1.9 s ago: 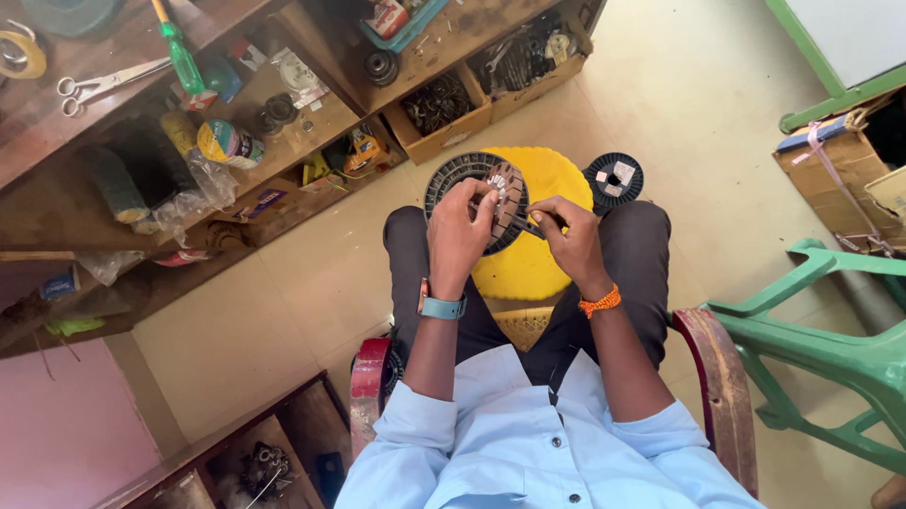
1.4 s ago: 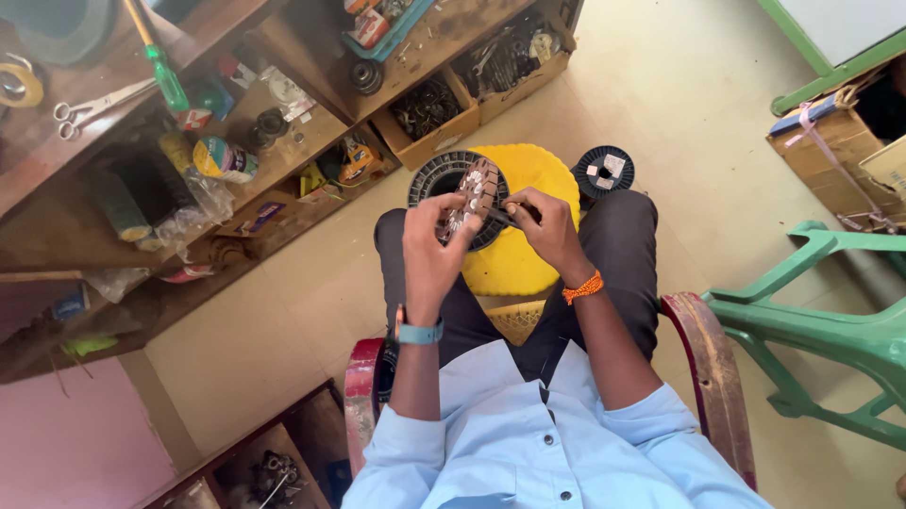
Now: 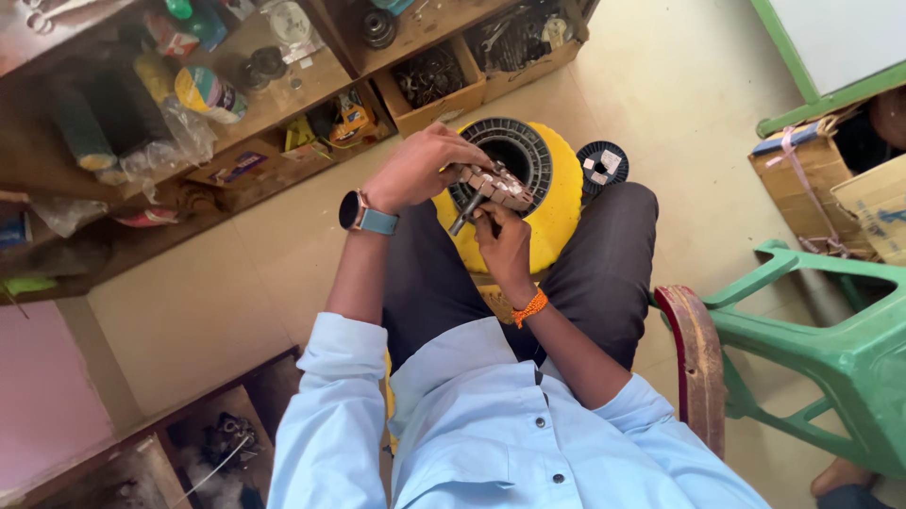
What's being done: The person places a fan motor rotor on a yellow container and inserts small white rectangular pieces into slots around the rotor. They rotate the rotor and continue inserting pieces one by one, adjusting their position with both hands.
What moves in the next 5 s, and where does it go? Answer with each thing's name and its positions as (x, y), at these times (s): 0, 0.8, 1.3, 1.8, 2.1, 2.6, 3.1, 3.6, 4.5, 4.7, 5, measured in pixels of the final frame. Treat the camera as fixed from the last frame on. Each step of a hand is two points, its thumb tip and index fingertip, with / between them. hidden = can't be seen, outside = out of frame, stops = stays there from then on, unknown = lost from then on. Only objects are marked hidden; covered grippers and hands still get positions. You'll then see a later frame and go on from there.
slotted fan motor rotor with shaft: (494, 185) (501, 175) (511, 174) (512, 177) (504, 178) (506, 178) (516, 178) (526, 174) (497, 184) stops
left hand: (457, 177)/(491, 151) (466, 171)/(455, 143) (489, 219)/(505, 197) (515, 236)/(509, 226) (499, 227)/(495, 218) (494, 209)/(493, 203) (504, 192)/(500, 190) (518, 191)/(512, 188) (483, 203)/(479, 201) (458, 202)/(454, 201) (499, 221)/(503, 196)
right hand: (479, 213)/(476, 213) (498, 225)/(502, 221) (503, 232)/(505, 226) (548, 244)/(544, 236) (538, 236)/(534, 228) (518, 195)/(519, 186) (537, 171)/(543, 165) (555, 160)/(562, 160) (543, 182)/(546, 183) (535, 188)/(540, 188) (534, 206)/(538, 202)

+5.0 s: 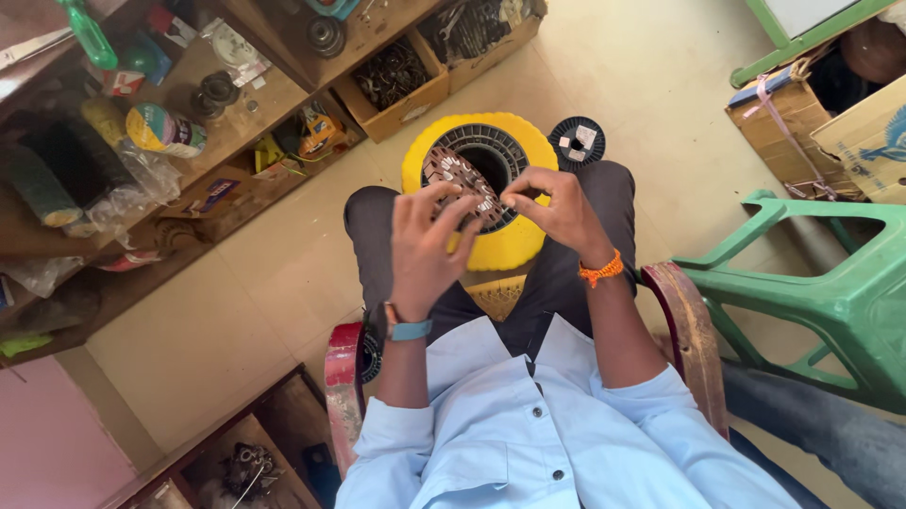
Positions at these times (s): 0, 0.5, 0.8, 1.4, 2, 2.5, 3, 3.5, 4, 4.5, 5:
left hand: (472, 224)/(471, 200) (496, 225)/(499, 209) (502, 222)/(493, 212) (474, 214)/(464, 215) (469, 212)/(463, 212) (475, 214)/(468, 214) (477, 216)/(470, 215) (480, 218)/(472, 214) (470, 210)/(461, 201) (461, 203)/(436, 194) (469, 205)/(439, 188)
right hand: (507, 201)/(511, 195) (533, 232)/(531, 224) (517, 213)/(517, 205) (486, 198)/(485, 190) (478, 197)/(480, 188) (523, 204)/(523, 197) (512, 220)/(508, 211) (496, 226)/(493, 217) (483, 203)/(479, 193) (479, 181)/(479, 172) (491, 178)/(492, 174)

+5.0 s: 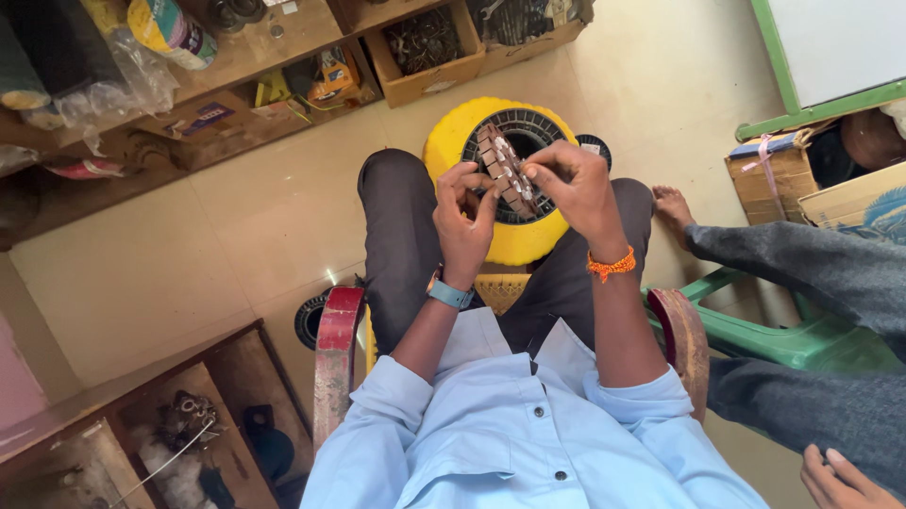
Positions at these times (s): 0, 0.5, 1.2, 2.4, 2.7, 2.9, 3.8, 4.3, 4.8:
left hand: (497, 191)/(472, 166) (492, 195)/(464, 172) (495, 195)/(464, 171) (486, 191)/(478, 179) (484, 191)/(479, 180) (484, 192)/(477, 180) (478, 192)/(477, 182) (485, 196)/(486, 189) (489, 194)/(492, 190)
right hand: (528, 168)/(528, 164) (519, 192)/(523, 186) (524, 179)/(524, 175) (536, 164)/(538, 167) (541, 168)/(543, 170) (546, 170)/(547, 172) (564, 175)/(560, 164) (514, 184)/(514, 176) (519, 179)/(519, 178)

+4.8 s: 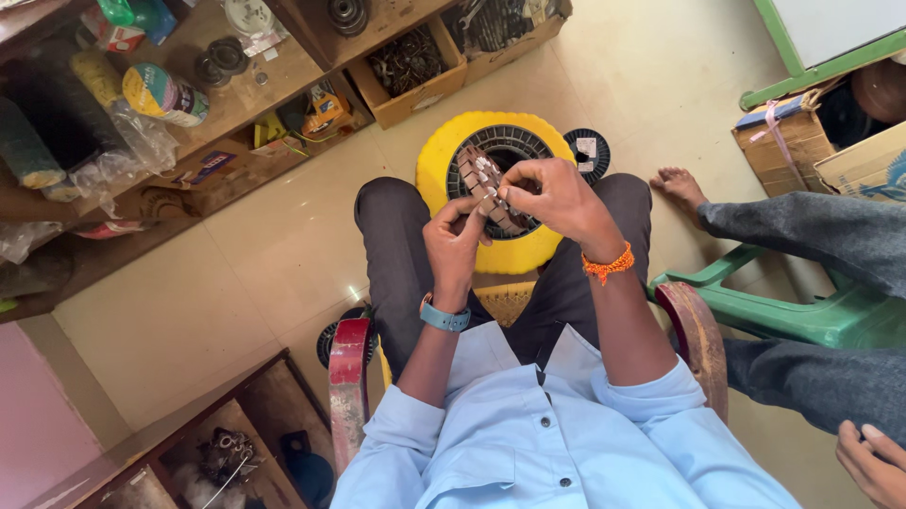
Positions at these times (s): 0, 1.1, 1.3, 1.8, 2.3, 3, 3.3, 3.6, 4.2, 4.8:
slotted fan motor rotor with shaft: (491, 189) (472, 176) (474, 175) (479, 177) (493, 188) (498, 188) (500, 187) (500, 187) (500, 187) (490, 175)
black plastic spool with ribbed rim: (503, 181) (494, 176) (498, 179) (495, 199) (502, 213) (507, 211) (507, 211) (507, 211) (507, 211) (518, 201)
left hand: (481, 209)/(484, 204) (432, 207)/(411, 192) (439, 196)/(412, 180) (455, 131)/(450, 111) (443, 112)/(442, 96) (472, 186)/(469, 168) (436, 183)/(438, 165) (408, 170)/(412, 162) (439, 151)/(440, 143) (458, 182)/(442, 167)
right hand: (506, 192)/(507, 190) (503, 134)/(519, 117) (516, 135)/(527, 129) (527, 202)/(521, 195) (508, 244)/(495, 234) (499, 228)/(481, 220) (496, 234)/(478, 227) (563, 212)/(556, 206) (566, 216)/(558, 213) (537, 161)/(534, 126)

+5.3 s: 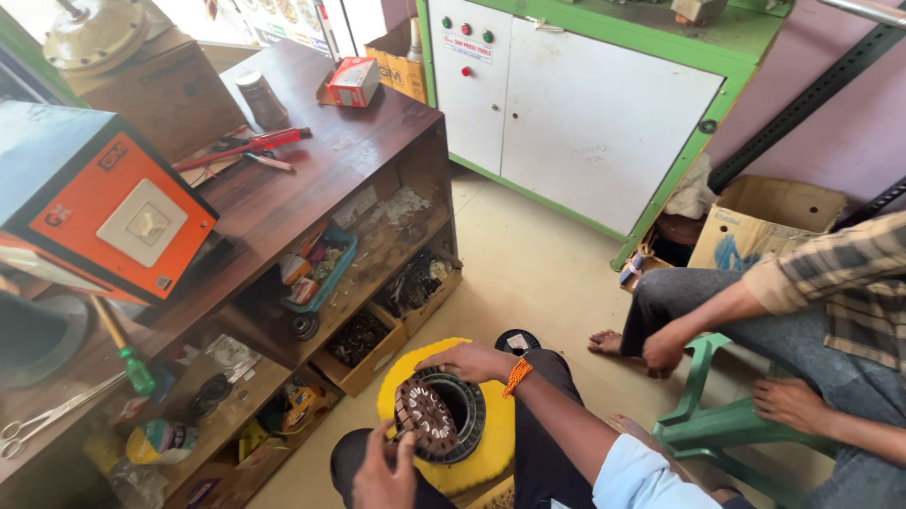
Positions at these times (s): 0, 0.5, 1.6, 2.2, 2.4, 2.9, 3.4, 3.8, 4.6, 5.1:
slotted fan motor rotor with shaft: (425, 416) (417, 418) (416, 423) (420, 419) (423, 417) (429, 419) (436, 411) (453, 403) stops
left hand: (412, 438)/(385, 422) (446, 430)/(442, 419) (370, 441)/(376, 434) (364, 450)/(373, 448) (382, 457)/(381, 449) (444, 434)/(406, 415) (435, 429)/(431, 385) (441, 414)/(451, 376) (423, 448)/(454, 408) (462, 436)/(456, 423)
right hand: (435, 369)/(410, 365) (482, 314)/(483, 309) (513, 383)/(506, 382) (518, 395)/(512, 393) (522, 405)/(518, 407) (477, 432)/(470, 420) (449, 450)/(451, 438) (449, 453)/(446, 438) (455, 452)/(446, 430) (477, 437)/(479, 441)

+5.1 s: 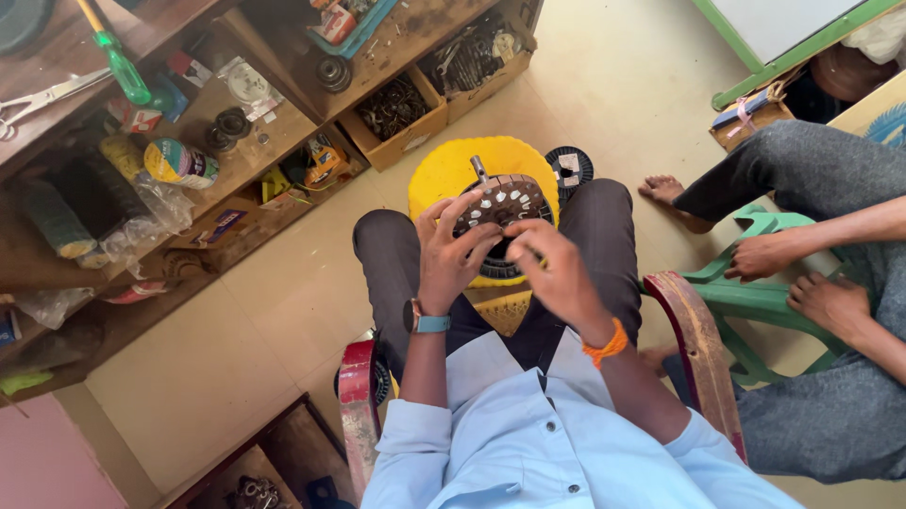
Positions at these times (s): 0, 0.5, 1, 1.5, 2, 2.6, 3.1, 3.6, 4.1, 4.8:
left hand: (496, 240)/(494, 227) (488, 221)/(480, 222) (492, 215)/(481, 223) (493, 212)/(472, 173) (495, 213)/(486, 182) (495, 208)/(488, 185) (492, 221)/(478, 182) (509, 231)/(505, 218) (490, 211)/(480, 215) (489, 208)/(445, 154)
right hand: (515, 247)/(514, 251) (486, 167)/(484, 160) (481, 162)/(482, 159) (516, 153)/(518, 152) (529, 145)/(535, 144) (519, 195)/(522, 191) (519, 247)/(521, 241) (528, 256)/(528, 247) (475, 169)/(479, 161) (517, 152)/(520, 147)

